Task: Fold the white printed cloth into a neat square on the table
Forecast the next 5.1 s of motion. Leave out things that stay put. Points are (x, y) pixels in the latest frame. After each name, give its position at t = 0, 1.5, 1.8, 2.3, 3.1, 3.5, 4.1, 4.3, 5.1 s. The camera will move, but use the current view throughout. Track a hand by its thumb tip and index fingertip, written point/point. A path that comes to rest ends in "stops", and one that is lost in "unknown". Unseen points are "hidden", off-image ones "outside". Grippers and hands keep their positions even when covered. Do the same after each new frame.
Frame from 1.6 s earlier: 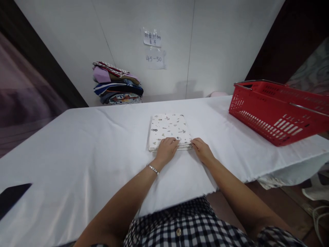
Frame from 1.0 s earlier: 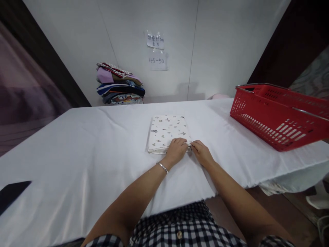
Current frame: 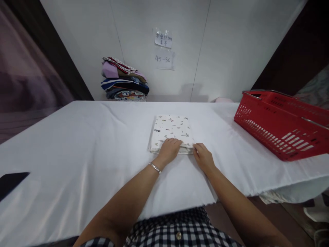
left hand: (178, 146)/(182, 144) (189, 148)/(189, 150) (189, 149)/(190, 150) (179, 149)/(180, 149) (169, 149)/(175, 146) (161, 149)/(167, 147) (158, 151)/(167, 146) (156, 151)/(167, 146) (171, 152)/(172, 153)
right hand: (195, 150)/(191, 145) (192, 151)/(190, 145) (193, 149)/(190, 145) (193, 150)/(191, 146) (188, 149)/(184, 146) (187, 150)/(183, 147) (182, 150)/(178, 148) (183, 150)/(178, 148) (181, 149)/(178, 145)

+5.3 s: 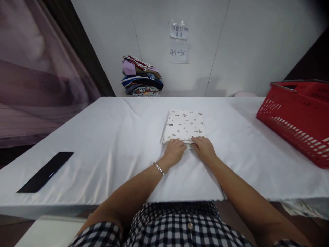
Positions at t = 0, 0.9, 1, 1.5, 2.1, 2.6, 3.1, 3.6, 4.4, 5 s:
left hand: (184, 147)/(183, 150) (186, 146)/(185, 147) (186, 146)/(184, 148) (184, 147)/(183, 150) (192, 147)/(191, 148) (192, 147)/(191, 150) (197, 148)/(196, 150) (197, 149)/(197, 153) (200, 148)/(200, 150) (192, 152)/(192, 153)
right hand: (192, 143)/(191, 140) (191, 143)/(191, 141) (191, 143)/(191, 141) (191, 144)/(190, 141) (203, 149)/(195, 139) (205, 147)/(197, 140) (207, 148)/(201, 139) (204, 140)/(203, 137) (204, 140)/(202, 137) (203, 142)/(202, 140)

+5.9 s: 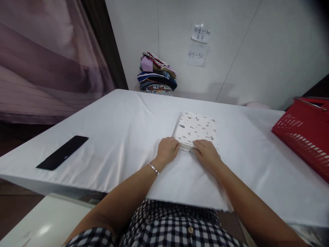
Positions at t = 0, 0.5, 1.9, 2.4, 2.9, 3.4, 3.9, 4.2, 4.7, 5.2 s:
left hand: (178, 145)/(177, 147) (172, 139)/(172, 143) (174, 139)/(173, 138) (173, 140)/(171, 145) (174, 139)/(173, 142) (173, 140)/(172, 139) (174, 140)/(171, 143) (176, 143)/(173, 145) (173, 141)/(175, 134) (176, 142)/(179, 136)
right hand: (195, 149)/(192, 144) (181, 144)/(179, 140) (174, 145)/(175, 142) (178, 140)/(176, 139) (177, 141)/(176, 139) (176, 144)/(176, 138) (180, 140)/(178, 134) (181, 141)/(177, 137) (180, 143)/(176, 139) (180, 142)/(178, 133)

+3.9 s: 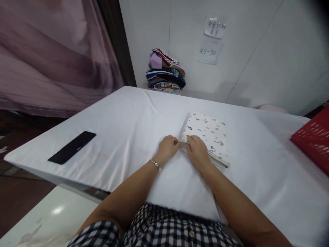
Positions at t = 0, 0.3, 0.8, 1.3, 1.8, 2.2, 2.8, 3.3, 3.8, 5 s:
left hand: (180, 142)/(178, 146) (182, 146)/(179, 148) (179, 144)/(182, 136) (183, 145)/(186, 138) (182, 146)/(186, 142) (181, 146)/(187, 142) (181, 147)/(186, 143) (182, 147)/(186, 142) (182, 146)/(187, 143) (191, 146)/(191, 141)
right hand: (188, 144)/(185, 137) (188, 145)/(184, 140) (187, 146)/(183, 141) (187, 145)/(186, 135) (191, 148)/(188, 138) (222, 162)/(217, 153) (227, 166)/(220, 156) (223, 162)/(219, 155) (227, 163)/(219, 154) (214, 166)/(210, 153)

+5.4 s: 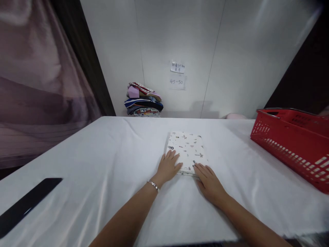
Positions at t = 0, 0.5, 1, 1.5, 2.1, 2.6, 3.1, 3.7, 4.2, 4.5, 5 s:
left hand: (181, 163)/(180, 155) (181, 164)/(180, 155) (180, 163)/(180, 155) (205, 179)/(202, 165) (169, 144)/(167, 142) (164, 159)/(159, 160) (166, 144)/(162, 145) (167, 144)/(161, 143) (169, 154)/(162, 147) (168, 155)/(161, 147) (184, 173)/(185, 167)
right hand: (200, 180)/(192, 168) (190, 152)/(192, 146) (199, 152)/(201, 145) (203, 142)/(202, 135) (208, 146)/(208, 141) (202, 140)/(204, 137) unknown

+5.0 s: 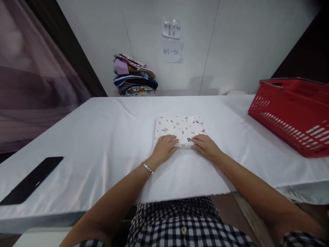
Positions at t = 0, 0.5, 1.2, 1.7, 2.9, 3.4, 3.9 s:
left hand: (178, 147)/(179, 142) (175, 144)/(179, 142) (176, 147)/(180, 142) (174, 144)/(178, 142) (168, 144)/(176, 140) (165, 145)/(175, 141) (154, 149)/(164, 142)
right hand: (194, 146)/(189, 141) (194, 142)/(188, 140) (196, 147)/(191, 142) (198, 147)/(192, 141) (199, 143)/(192, 138) (201, 144)/(192, 141) (201, 145)/(192, 141)

